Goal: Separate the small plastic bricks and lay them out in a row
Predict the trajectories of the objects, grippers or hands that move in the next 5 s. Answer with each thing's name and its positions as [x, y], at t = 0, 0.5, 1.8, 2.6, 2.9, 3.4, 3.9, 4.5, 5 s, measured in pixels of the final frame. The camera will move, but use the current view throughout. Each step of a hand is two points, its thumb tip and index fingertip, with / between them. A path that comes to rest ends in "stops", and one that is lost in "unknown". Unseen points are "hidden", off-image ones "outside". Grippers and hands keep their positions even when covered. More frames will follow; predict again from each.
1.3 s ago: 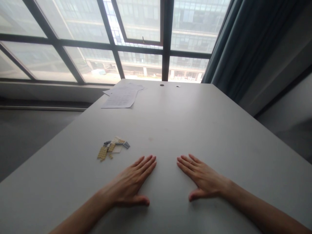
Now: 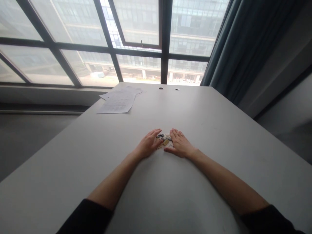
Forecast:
pile of small plastic bricks: [164, 140] [160, 140] [157, 139] stops
long tan plate: hidden hidden [159, 152] [159, 154] [155, 159] [159, 158] [149, 157] stops
narrow tan plate: hidden hidden [160, 146] [160, 146] [160, 146] [160, 146] [160, 146] [158, 149] [169, 140]
left hand: [163, 141]/[162, 131] [153, 146]/[154, 138] [153, 153]/[154, 151] [154, 157]/[156, 158] [151, 156]/[153, 157] [153, 166]/[158, 165] [149, 165]/[151, 160] [147, 164]/[150, 154] [148, 164]/[149, 152]
right hand: [164, 150]/[170, 131] [162, 145]/[164, 129] [163, 151]/[163, 151] [164, 155]/[165, 154] [158, 167]/[158, 165] [163, 152]/[163, 151] [158, 150]/[159, 142] [157, 157]/[157, 146] [177, 136]/[163, 144]

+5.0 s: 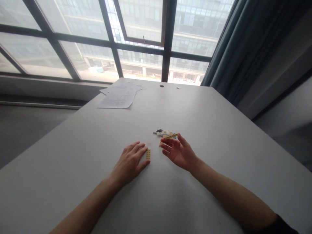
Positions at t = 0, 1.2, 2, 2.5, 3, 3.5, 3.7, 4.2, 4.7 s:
narrow tan plate: [170, 136] [151, 156] stops
narrow tan plate: hidden hidden [159, 147] [158, 146] [174, 134] [155, 154] stops
right hand: [178, 132]/[164, 140] [149, 163]/[151, 151] [159, 150]/[158, 143] [158, 153]/[156, 142] [181, 130]/[164, 137] [153, 163]/[154, 149] [154, 164]/[155, 148] [154, 161]/[154, 150] unknown

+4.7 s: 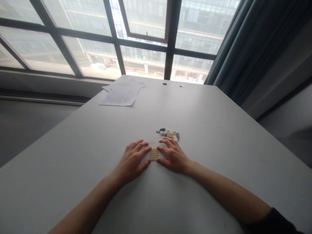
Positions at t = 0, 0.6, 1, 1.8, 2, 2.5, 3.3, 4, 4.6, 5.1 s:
thick tan brick: [170, 136] [170, 136] [170, 136] [173, 135] [170, 137] [167, 147] [166, 149] [165, 152] stops
left hand: [149, 159]/[152, 149] [149, 159]/[151, 148] [149, 157]/[151, 145] [148, 155]/[150, 146] [153, 153]/[154, 145] [165, 150]/[164, 146] [154, 153]/[161, 144] [152, 159]/[152, 148] [163, 141]/[164, 136] [176, 132]/[175, 132]

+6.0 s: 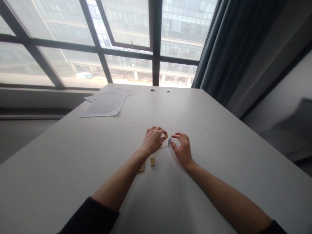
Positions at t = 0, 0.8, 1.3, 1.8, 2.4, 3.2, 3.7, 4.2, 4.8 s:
short tan plate: [166, 136] [140, 155] [141, 158] [140, 160] [126, 165] stops
tiny tan strip: hidden hidden hidden hidden [153, 149] [154, 148] [153, 144] [150, 142] [130, 164]
left hand: [165, 138]/[168, 137] [140, 157]/[145, 159] [140, 161]/[141, 159] [141, 162]/[143, 154] [125, 167]/[126, 162] [125, 167]/[126, 161] [125, 167]/[126, 162] stops
right hand: [173, 141]/[172, 137] [142, 152]/[143, 154] [144, 154]/[143, 155] [142, 159]/[145, 154] [153, 171]/[150, 157] [155, 151]/[154, 148] [151, 147]/[151, 145] [149, 144]/[148, 143] [131, 166]/[130, 164]

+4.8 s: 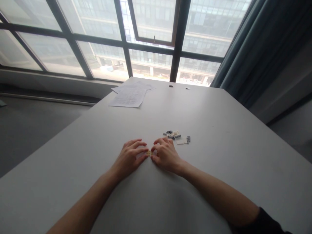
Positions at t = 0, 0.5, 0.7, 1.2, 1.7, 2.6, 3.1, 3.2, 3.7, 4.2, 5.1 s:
narrow gray brick: hidden hidden hidden hidden [178, 136] [179, 136] [176, 138] [174, 138] [176, 139] [174, 141] [178, 155]
left hand: [147, 155]/[149, 152] [148, 155]/[149, 152] [148, 155]/[149, 152] [148, 156]/[149, 151] [148, 156]/[149, 152] [152, 153]/[153, 147] [164, 143]/[166, 139] [171, 142]/[174, 136] [174, 141]/[174, 139] [173, 140]/[168, 135] [172, 160]/[173, 152]
right hand: [152, 155]/[151, 153] [152, 156]/[151, 152] [152, 156]/[151, 152] [154, 150]/[155, 144] [178, 146]/[178, 143] [175, 136]/[178, 132] [176, 137]/[174, 137] [174, 139]/[173, 139] [178, 134]/[178, 139] [172, 148]/[172, 136] [179, 160]/[177, 151]

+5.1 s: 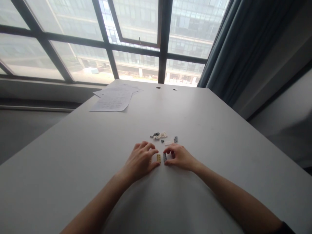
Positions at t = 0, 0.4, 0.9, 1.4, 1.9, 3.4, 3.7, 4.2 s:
gray studded brick: [175, 140] [175, 140] [175, 140] [175, 140] [176, 140] [168, 157] stops
left hand: [159, 163]/[160, 155] [158, 162]/[159, 157] [157, 161]/[158, 157] [156, 162]/[158, 155] [155, 159]/[157, 148] [156, 159]/[158, 151] [160, 163]/[161, 153] [161, 163]/[160, 155]
right hand: [166, 162]/[164, 154] [163, 164]/[162, 154] [162, 163]/[160, 154] [161, 163]/[160, 154] [178, 144]/[175, 136] [168, 161]/[166, 154] stops

